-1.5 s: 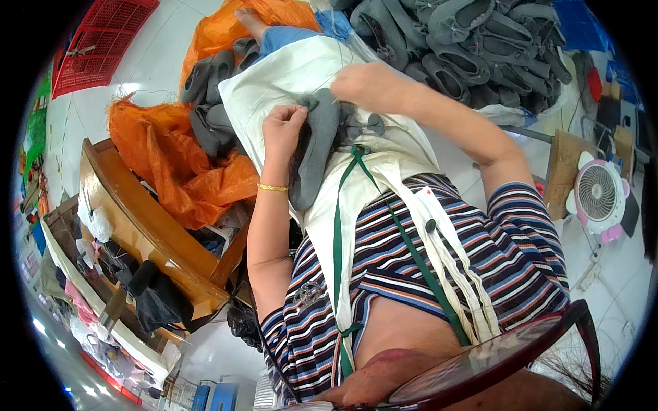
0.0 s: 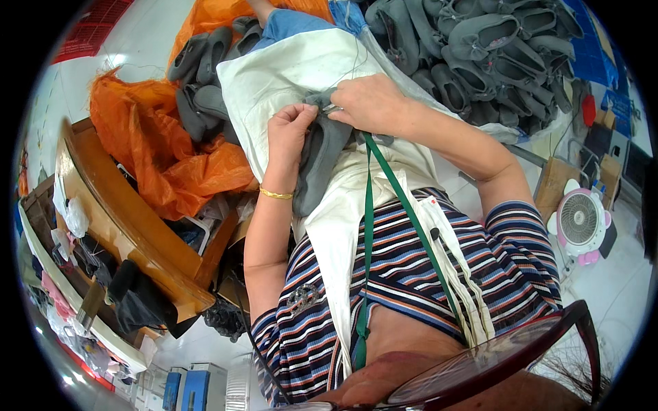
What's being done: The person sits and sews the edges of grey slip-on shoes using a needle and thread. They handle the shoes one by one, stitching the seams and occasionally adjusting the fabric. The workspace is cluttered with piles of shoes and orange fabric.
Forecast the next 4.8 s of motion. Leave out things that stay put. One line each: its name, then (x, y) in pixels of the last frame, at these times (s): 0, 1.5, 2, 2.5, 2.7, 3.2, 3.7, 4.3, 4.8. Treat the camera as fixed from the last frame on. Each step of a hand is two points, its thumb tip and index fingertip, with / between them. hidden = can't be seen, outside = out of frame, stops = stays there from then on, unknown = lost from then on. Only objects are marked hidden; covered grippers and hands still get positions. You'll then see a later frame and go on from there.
grey slip-on shoe: (320, 152) (322, 142) (320, 147) (313, 160) (310, 164) (308, 143) (511, 53) (481, 37) (481, 37)
sewing needle with thread: (317, 108) hidden hidden hidden hidden hidden hidden (330, 155) (306, 114)
small metal thread snips: (332, 108) (349, 152) stops
left hand: (314, 107)/(314, 108) (331, 132)/(321, 129) (323, 166)/(316, 160) (323, 163)/(323, 152) (319, 168)/(320, 156) (321, 155)/(321, 150) (327, 146)/(327, 146) (320, 148)/(326, 156) (304, 115)/(305, 118)
right hand: (337, 116)/(348, 106) (424, 75)/(416, 77) (384, 95)/(373, 89) (338, 144)/(359, 134) (341, 146)/(358, 143) (344, 151)/(347, 139) (544, 48)/(523, 42) (403, 94)/(399, 107) (519, 70)/(520, 69)

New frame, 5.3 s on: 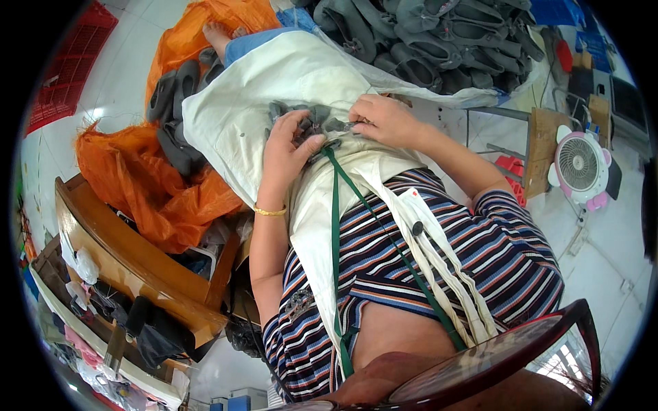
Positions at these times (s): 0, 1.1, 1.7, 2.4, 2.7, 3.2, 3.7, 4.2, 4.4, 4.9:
small grey fabric bow: (311, 127) (293, 145) (299, 160) (299, 164) (297, 167) stops
sewing needle with thread: (349, 123) (295, 136) (298, 153) (298, 158) (294, 162) (292, 161) (293, 162) (290, 162) (292, 163) (296, 163)
left hand: (319, 137)/(308, 115) (295, 150)/(289, 140) (290, 167)/(286, 156) (292, 168)/(286, 158) (293, 167)/(286, 160) (292, 168)/(284, 162) (293, 169)/(286, 162) (292, 171)/(285, 164) stops
right hand: (358, 133)/(358, 123) (301, 141)/(306, 136) (316, 149)/(308, 150) (314, 152)/(304, 155) (309, 159)/(305, 160) (307, 158)/(300, 162) (299, 160)/(301, 162) (302, 160)/(298, 163) (307, 158)/(298, 164) (302, 163)/(301, 167)

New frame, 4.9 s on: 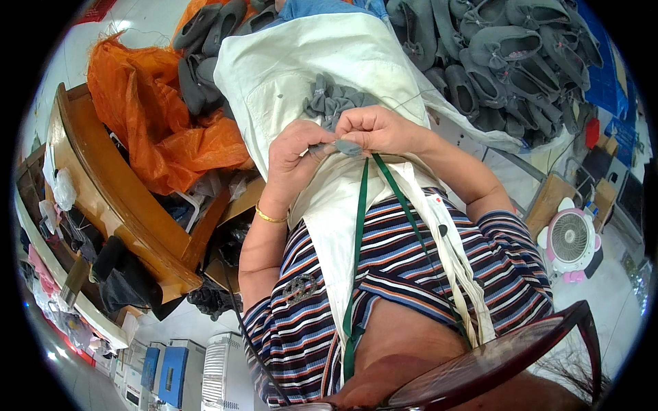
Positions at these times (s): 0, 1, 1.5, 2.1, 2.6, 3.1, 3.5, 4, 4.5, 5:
grey slip-on shoe: hidden hidden hidden hidden (175, 74) (175, 74) (175, 74) (195, 117) hidden (370, 394)
small grey fabric bow: (337, 147) (329, 142) (317, 135) (302, 119) (323, 114) (401, 34) (388, 44) (374, 50) (312, 52) (297, 74)
sewing needle with thread: (337, 139) (396, 95) (428, 74) (377, 76) (362, 90) (416, 53) (401, 58) (388, 62) hidden hidden
left hand: (333, 149)/(331, 141) (338, 145)/(338, 132) (321, 139)/(320, 130) (312, 121)/(309, 116) (319, 123)/(323, 116) (271, 90)/(274, 85) (281, 45)/(284, 47) (262, 105)/(257, 111) (301, 190)/(298, 191) (305, 138)/(306, 131)
right hand: (344, 140)/(339, 144) (343, 147)/(353, 144) (448, 53)/(447, 63) (386, 83)/(380, 72) (367, 97)/(367, 96) (423, 43)/(418, 44) (408, 52)/(405, 55) (394, 55)/(390, 59) (337, 60)/(331, 63) (321, 81)/(324, 75)

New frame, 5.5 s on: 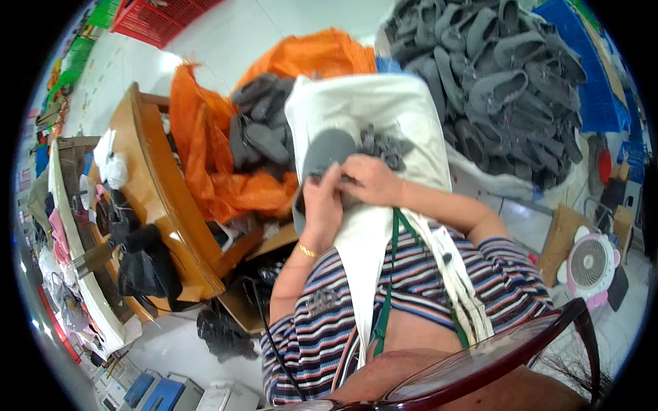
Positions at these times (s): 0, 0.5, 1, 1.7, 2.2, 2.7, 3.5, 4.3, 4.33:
grey slip-on shoe: (323, 170) (333, 161) (336, 156) (343, 139) (344, 139) (334, 140) (251, 210) (257, 160) (273, 156)
sewing needle with thread: hidden (345, 165) (389, 160) (338, 170) (337, 170) (335, 170) hidden hidden hidden
left hand: (331, 167)/(331, 162) (319, 166)/(322, 160) (323, 165)/(324, 159) (324, 167)/(327, 167) (327, 168)/(329, 165) (324, 167)/(325, 164) (335, 166)/(338, 164) (350, 165)/(342, 156) (353, 166)/(345, 156)
right hand: (342, 183)/(344, 176) (351, 170)/(351, 170) (395, 161)/(392, 164) (350, 170)/(346, 169) (347, 170)/(345, 168) (346, 172)/(342, 167) (340, 157)/(341, 152) (387, 127)/(387, 137) (398, 120)/(398, 132)

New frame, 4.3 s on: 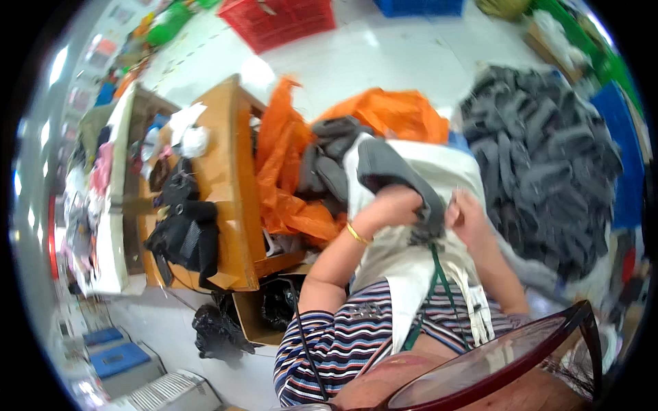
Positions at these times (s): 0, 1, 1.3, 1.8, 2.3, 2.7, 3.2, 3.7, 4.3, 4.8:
grey slip-on shoe: (401, 183) (420, 202) (419, 201) (419, 199) (419, 200) (419, 200) (418, 199) stops
sewing needle with thread: hidden (539, 205) (466, 206) (424, 227) (422, 228) (422, 228) (423, 226) (424, 230) (426, 227) (429, 230)
left hand: (414, 221)/(410, 211) (414, 230)/(415, 220) (413, 229)/(413, 229) (411, 223)/(418, 226) (411, 223)/(418, 227) (410, 223)/(417, 227) (411, 223)/(416, 224) (418, 231)/(419, 229) stops
right hand: (461, 192)/(459, 202) (548, 204)/(548, 202) (462, 208)/(458, 206) (432, 232)/(428, 228) (431, 232)/(428, 229) (431, 232)/(427, 229) (432, 232)/(427, 228) (429, 232)/(427, 233) (429, 230)/(429, 234) (434, 233)/(429, 234)

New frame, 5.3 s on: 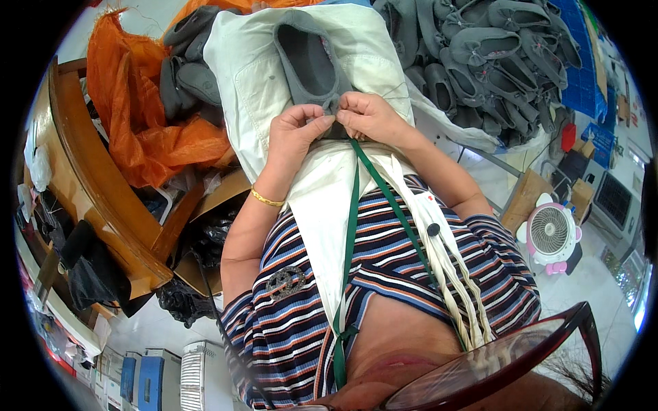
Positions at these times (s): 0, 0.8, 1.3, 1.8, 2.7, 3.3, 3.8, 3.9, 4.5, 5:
grey slip-on shoe: (311, 70) (309, 71) (311, 84) (311, 78) (319, 80) (326, 80) (325, 77) stops
small grey fabric bow: (328, 107) (325, 111) (318, 108) (298, 121) (328, 134) (326, 132) stops
sewing needle with thread: (336, 114) (327, 108) (322, 108) (315, 108) (518, 104) (561, 105) (318, 109) (314, 112) (322, 126) (319, 125)
left hand: (327, 120)/(325, 116) (328, 117)/(327, 114) (316, 114)/(314, 108) (311, 123)/(310, 117) (317, 139)/(319, 132) (313, 138)/(313, 132) stops
right hand: (337, 116)/(337, 120) (332, 109)/(326, 100) (320, 108)/(320, 109) (322, 112)/(327, 107) (532, 100)/(529, 106) (571, 104)/(564, 103) (333, 116)/(326, 110) (320, 116)/(316, 111) (334, 128)/(328, 124) unknown

